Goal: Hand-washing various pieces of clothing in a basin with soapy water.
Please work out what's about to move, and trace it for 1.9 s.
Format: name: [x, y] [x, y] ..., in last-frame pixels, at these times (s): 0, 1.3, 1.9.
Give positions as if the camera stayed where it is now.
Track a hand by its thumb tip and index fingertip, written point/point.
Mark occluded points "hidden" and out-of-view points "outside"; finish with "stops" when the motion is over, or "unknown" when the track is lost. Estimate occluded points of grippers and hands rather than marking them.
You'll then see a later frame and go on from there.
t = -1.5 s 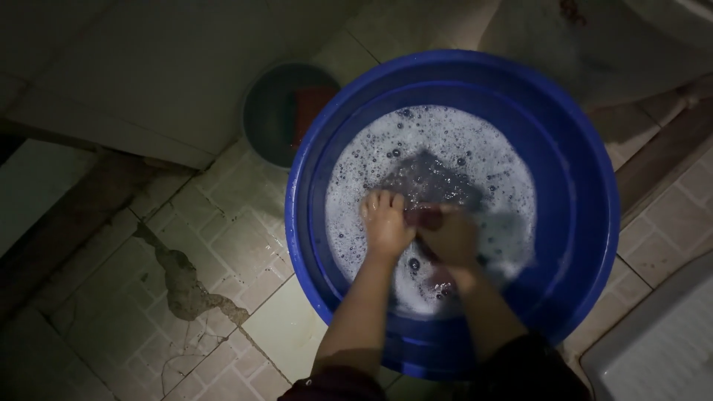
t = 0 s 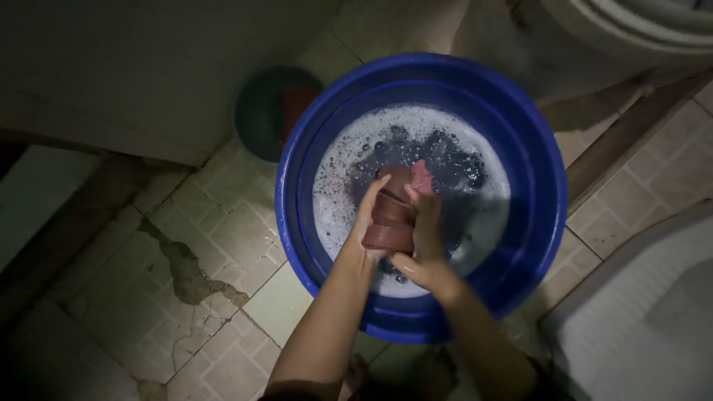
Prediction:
reddish-brown garment: [394, 212] [439, 220] [603, 144]
left hand: [384, 176]/[410, 183] [426, 202]/[434, 196] [605, 68]/[576, 93]
right hand: [386, 243]/[414, 193] [460, 203]/[467, 193] [695, 99]/[705, 81]

